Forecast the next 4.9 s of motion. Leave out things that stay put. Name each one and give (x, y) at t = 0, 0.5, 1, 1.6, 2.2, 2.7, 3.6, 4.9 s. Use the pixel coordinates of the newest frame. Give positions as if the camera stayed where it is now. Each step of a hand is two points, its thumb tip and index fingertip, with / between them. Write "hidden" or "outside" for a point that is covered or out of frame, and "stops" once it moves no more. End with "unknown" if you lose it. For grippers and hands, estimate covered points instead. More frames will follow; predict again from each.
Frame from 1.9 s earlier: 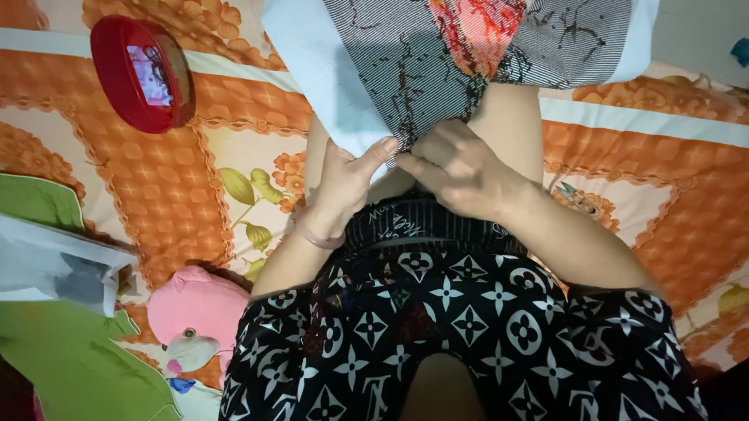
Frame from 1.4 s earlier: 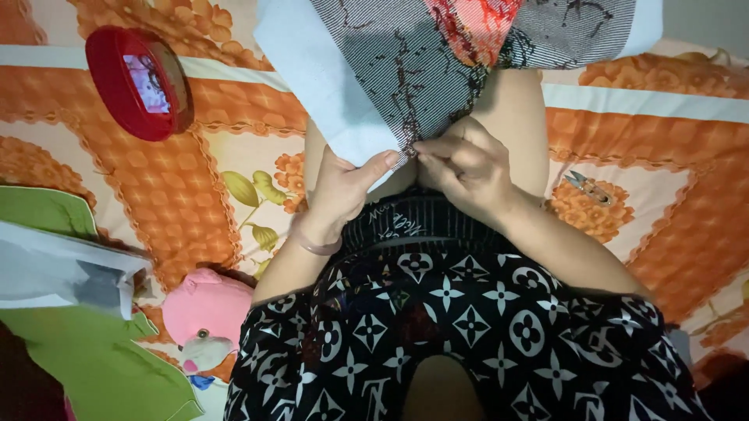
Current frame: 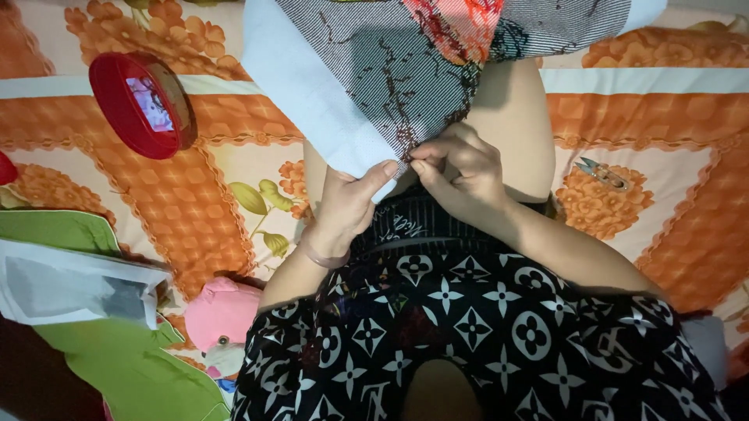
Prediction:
cross-stitch canvas: (404, 68) (403, 66) (404, 66) (405, 69) (403, 70) (406, 71) (384, 73) (397, 65)
left hand: (397, 162)/(388, 140) (398, 160)/(389, 141) (409, 166)/(398, 145) (409, 170)/(397, 144) (413, 170)/(401, 142) (395, 170)/(393, 159) (348, 171)/(348, 165) (367, 106)/(363, 83)
right hand: (417, 161)/(414, 151) (414, 161)/(411, 150) (415, 160)/(419, 148) (418, 163)/(422, 139) (415, 159)/(417, 137) (409, 158)/(411, 141) (385, 147)/(382, 145) (594, 177)/(602, 166)

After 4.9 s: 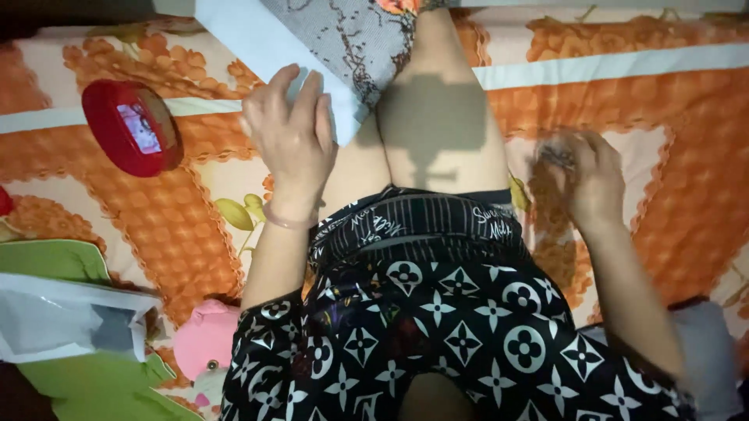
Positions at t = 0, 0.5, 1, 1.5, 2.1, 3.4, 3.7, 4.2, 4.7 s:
cross-stitch canvas: (334, 41) (334, 41) (334, 41) (334, 41) (334, 41) outside (402, 58) (376, 83) (386, 67)
small thread snips: (555, 156) (567, 182) (462, 114) (378, 94) (373, 90) (552, 146) stops
left hand: (325, 93)/(322, 75) (359, 79)/(359, 83) (343, 78)/(344, 82) (341, 75)/(340, 79) (335, 77)/(335, 87) (112, 87)/outside (319, 216)/(320, 224) (300, 225)/(302, 239) (148, 129)/(140, 112)
right hand: (554, 157)/(560, 145) (577, 192)/(577, 184) (461, 129)/(442, 97) (382, 102)/(368, 71) (395, 94)/(379, 79) outside (611, 77)/(584, 75) (377, 225)/(363, 226) (367, 209)/(356, 211)

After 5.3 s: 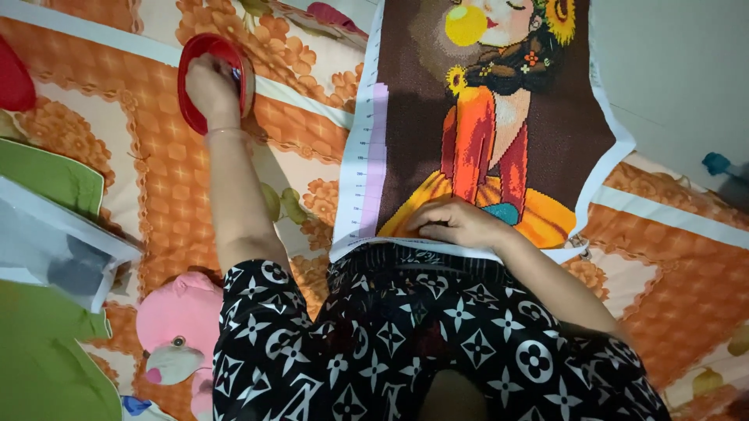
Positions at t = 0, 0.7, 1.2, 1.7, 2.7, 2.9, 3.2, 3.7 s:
brown embroidery thread: hidden (177, 78) (431, 119) (460, 129) (463, 134) (464, 132) (472, 137) (366, 124)
left hand: (215, 66)/(224, 74) (160, 69)/(159, 73) (404, 102)/(405, 97) (434, 112)/(432, 106) (413, 108)/(401, 82) (408, 112)/(398, 83) (394, 134)/(405, 93) (327, 80)/(302, 10)
right hand: (419, 233)/(405, 231) (420, 229)/(405, 226) (438, 152)/(456, 105) (511, 133)/(504, 131) (518, 134)/(537, 92) (550, 139)/(561, 90) (574, 144)/(560, 108) (461, 237)/(453, 220)

